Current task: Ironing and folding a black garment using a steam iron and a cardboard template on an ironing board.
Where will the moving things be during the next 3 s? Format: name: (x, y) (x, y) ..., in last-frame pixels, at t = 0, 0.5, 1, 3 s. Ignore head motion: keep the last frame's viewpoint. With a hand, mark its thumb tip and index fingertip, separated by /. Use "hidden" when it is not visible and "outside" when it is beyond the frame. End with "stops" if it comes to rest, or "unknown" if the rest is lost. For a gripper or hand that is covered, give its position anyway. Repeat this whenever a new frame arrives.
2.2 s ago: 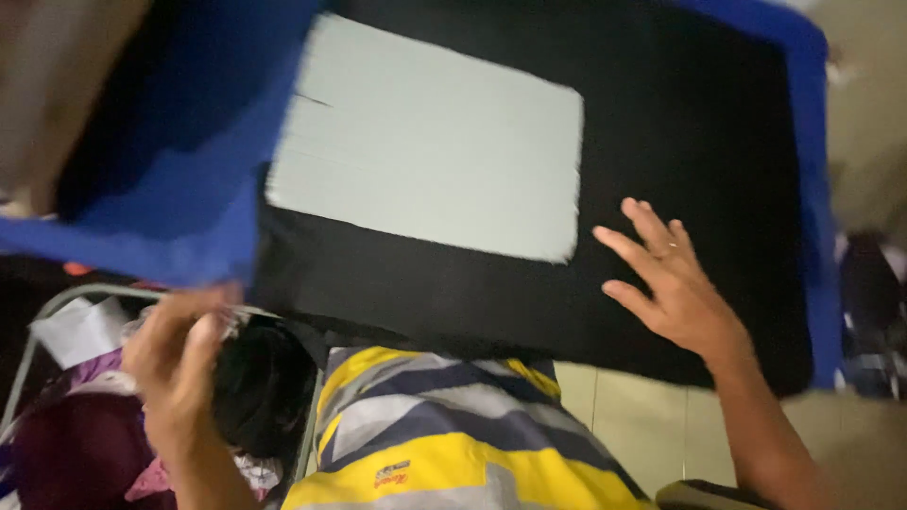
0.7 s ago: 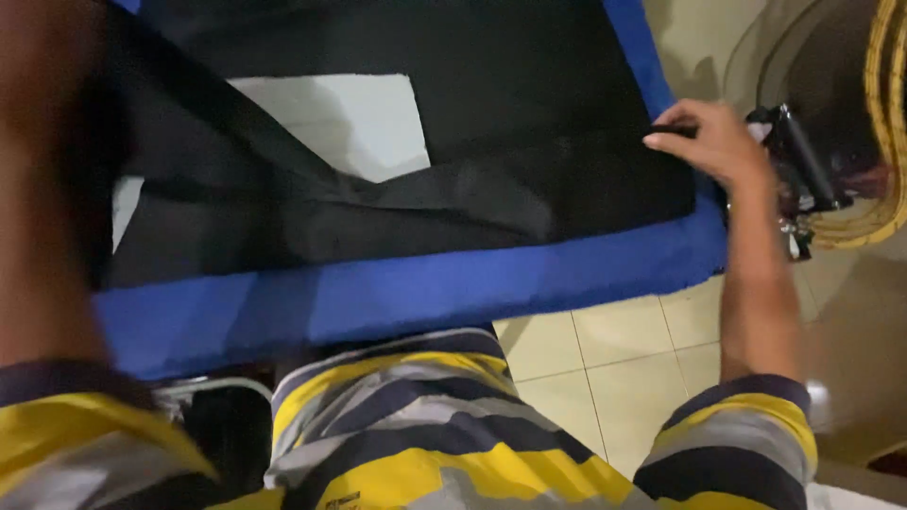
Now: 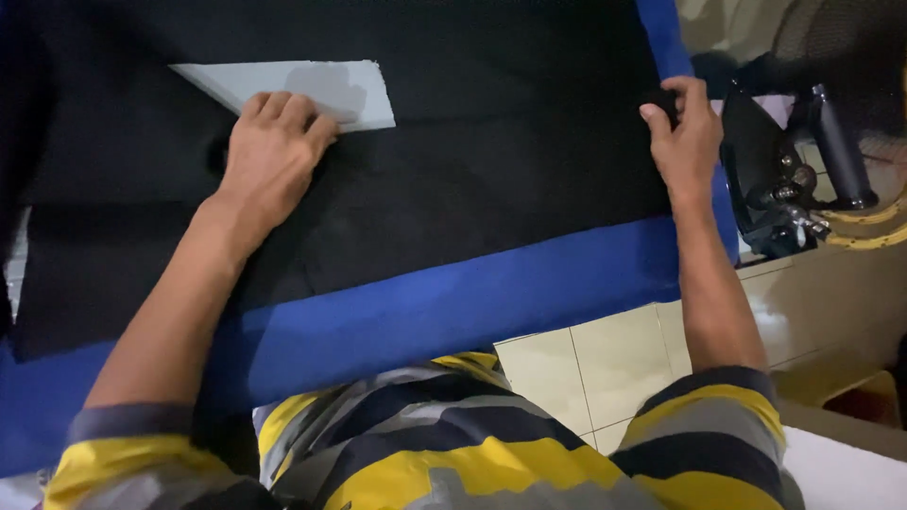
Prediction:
black garment: (418, 142) (413, 145) (401, 142) (363, 142)
left hand: (330, 126)/(323, 129) (355, 137)/(329, 112) (348, 207)/(347, 169) (327, 241)/(349, 196)
right hand: (648, 108)/(663, 86) (648, 113)/(661, 92) (599, 101)/(603, 68) outside

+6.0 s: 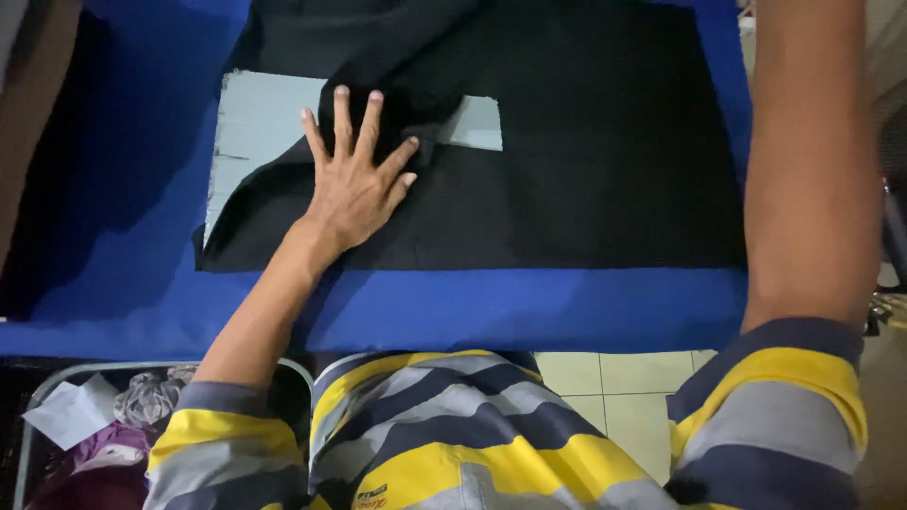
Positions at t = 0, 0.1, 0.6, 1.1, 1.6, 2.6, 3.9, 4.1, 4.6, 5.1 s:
black garment: (517, 142) (515, 146) (513, 155) (515, 142) (511, 147) (501, 134) (447, 132) (439, 137) (447, 135) (447, 125)
left hand: (413, 173)/(412, 136) (419, 172)/(418, 141) (320, 134)/(334, 122) (383, 254)/(419, 222) (444, 136)/(408, 139) (417, 122)/(429, 89) (302, 204)/(303, 166) (359, 238)/(361, 191) stops

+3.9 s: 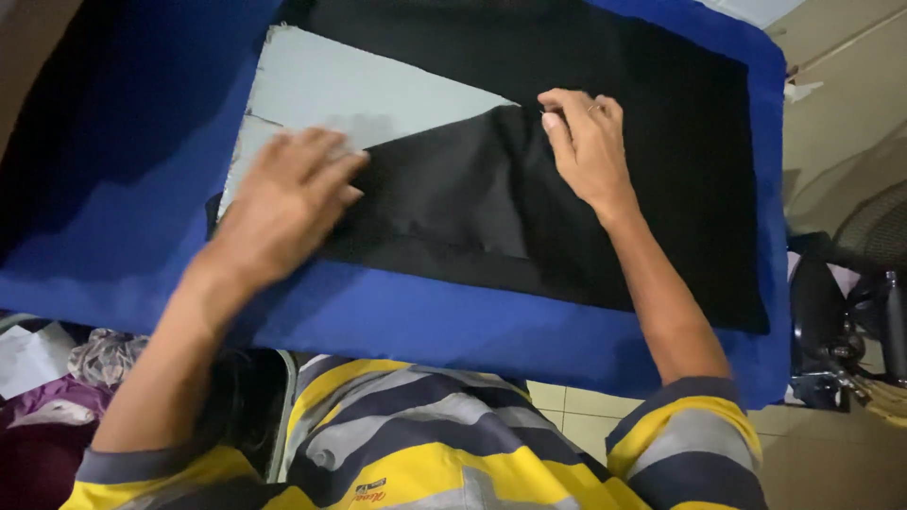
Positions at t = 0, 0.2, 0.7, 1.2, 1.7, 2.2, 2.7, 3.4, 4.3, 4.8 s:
black garment: (517, 149) (504, 151) (507, 147) (517, 140) (535, 139) (539, 141) (528, 162) (511, 167) (526, 168) (536, 176)
left hand: (352, 196)/(362, 156) (403, 241)/(413, 192) (404, 242)/(414, 196) (405, 243)/(414, 195) (385, 220)/(389, 158) (384, 219)/(389, 161) (369, 250)/(378, 188) (365, 224)/(357, 178) (352, 216)/(355, 175) (355, 206)/(361, 172)
right hand: (548, 117)/(539, 101) (525, 128)/(519, 105) (515, 117)/(529, 112) (575, 116)/(575, 102) (702, 259)/(714, 225) (708, 255)/(715, 227) (707, 282)/(712, 252) (713, 270)/(720, 256) (704, 260)/(714, 252) (749, 249)/(761, 248)

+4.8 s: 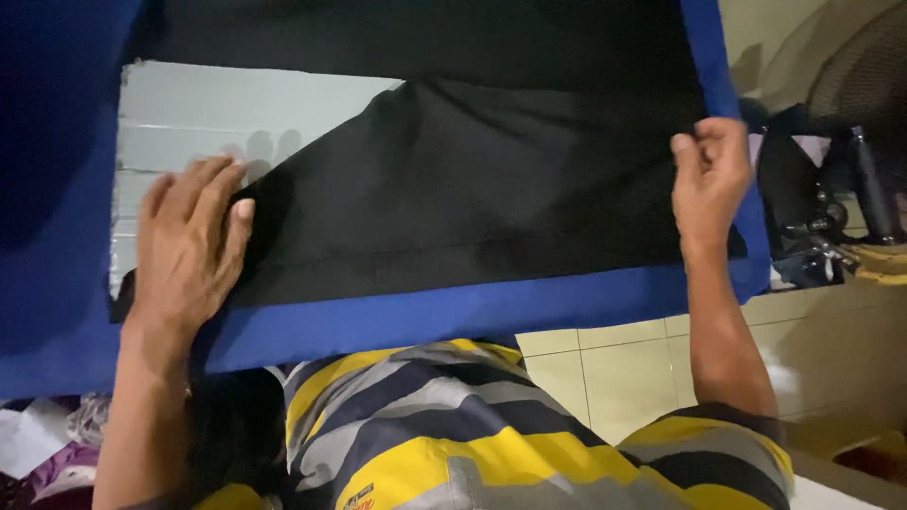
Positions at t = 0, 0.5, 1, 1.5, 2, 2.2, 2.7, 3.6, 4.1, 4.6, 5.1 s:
black garment: (432, 120) (463, 133) (458, 123) (421, 124) (439, 123) (440, 120) (466, 121) (436, 131) (439, 122) (463, 105) (458, 140)
left hand: (247, 202)/(244, 166) (272, 241)/(279, 200) (408, 251)/(414, 200) (411, 245)/(419, 194) (412, 242)/(423, 193) (411, 246)/(425, 195) (394, 229)/(395, 173) (267, 228)/(247, 170) (288, 216)/(259, 167) (263, 206)/(236, 154) (166, 36)/outside
right hand: (683, 139)/(694, 133) (672, 166)/(686, 158) (506, 206)/(490, 161) (414, 134)/(388, 112) (429, 113)/(423, 91) (428, 109)/(408, 91) (496, 98)/(477, 71) (416, 87)/(418, 71) (431, 87)/(424, 84) (482, 39)/(468, 33) outside

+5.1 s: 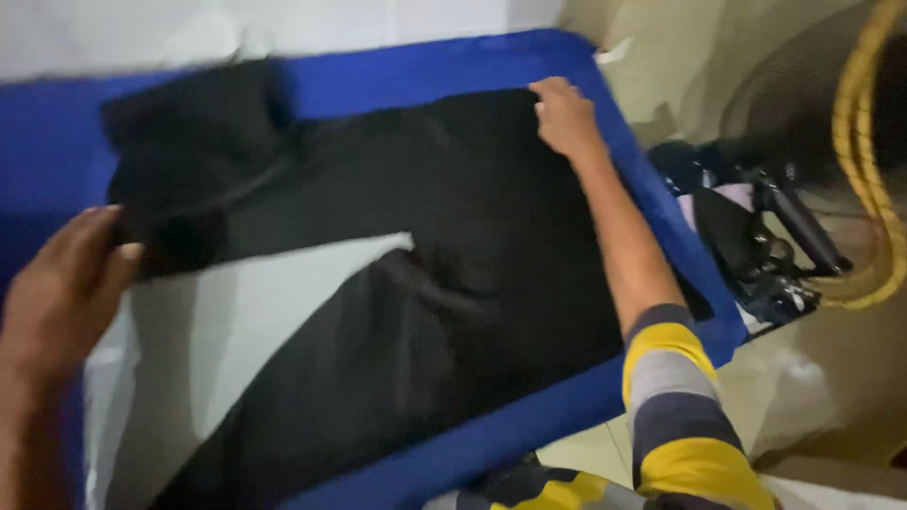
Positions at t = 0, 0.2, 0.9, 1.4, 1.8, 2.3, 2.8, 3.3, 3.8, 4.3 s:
black garment: (425, 255) (428, 253) (372, 316) (382, 346) (388, 337) (364, 355) (339, 358) (218, 441) (295, 441) (346, 398)
left hand: (137, 259)/(121, 215) (137, 179)/(122, 145) (41, 337)/(31, 319) (112, 441)/(115, 410) (106, 400)/(111, 368) (115, 384)/(108, 361) (121, 455)/(93, 413) (125, 459)/(78, 399) (119, 457)/(133, 422) (117, 444)/(136, 407)
right hand: (545, 108)/(532, 88) (565, 113)/(539, 82) (641, 175)/(637, 161) (679, 249)/(641, 238) (639, 259)/(629, 227) (478, 217)/(463, 194) (221, 206)/(206, 188) outside outside outside

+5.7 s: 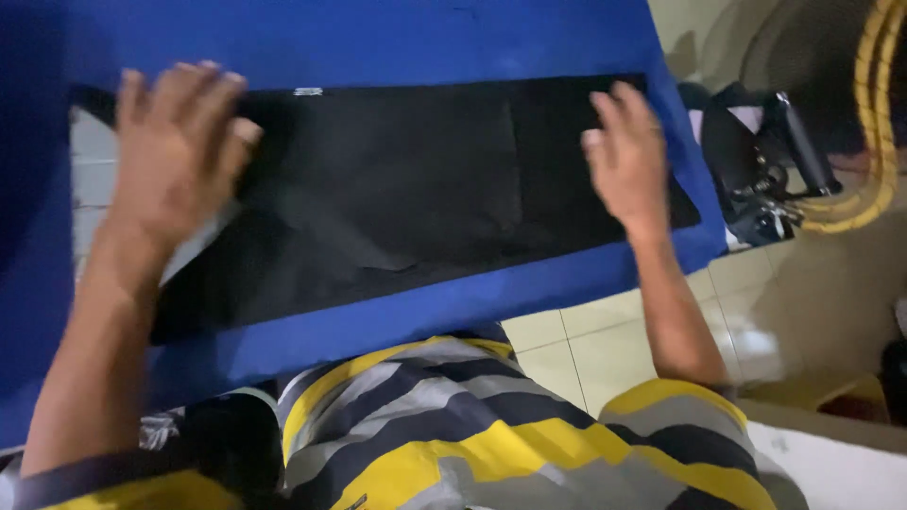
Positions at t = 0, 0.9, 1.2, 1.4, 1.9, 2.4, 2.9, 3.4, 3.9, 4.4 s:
steam iron with yellow hose: (758, 163) (757, 167) (776, 152) (722, 137) (463, 152) (526, 133) (540, 190) (696, 124) (750, 160) (757, 150)
left hand: (251, 132)/(241, 84) (331, 193)/(324, 137) (335, 184)/(327, 130) (334, 177)/(324, 122) (327, 172)/(291, 106) (325, 167)/(289, 106) (325, 169)/(292, 107) (312, 177)/(286, 112) (312, 178)/(293, 114) (321, 181)/(310, 125)
right hand: (590, 133)/(594, 99) (776, 113)/(778, 141) (798, 100)/(823, 115) (743, 81)/(758, 112) (438, 104)/(483, 99) (511, 70)/(556, 77) (531, 163)/(555, 144) (709, 53)/(721, 87) (779, 98)/(774, 131) (575, 139)/(578, 92)

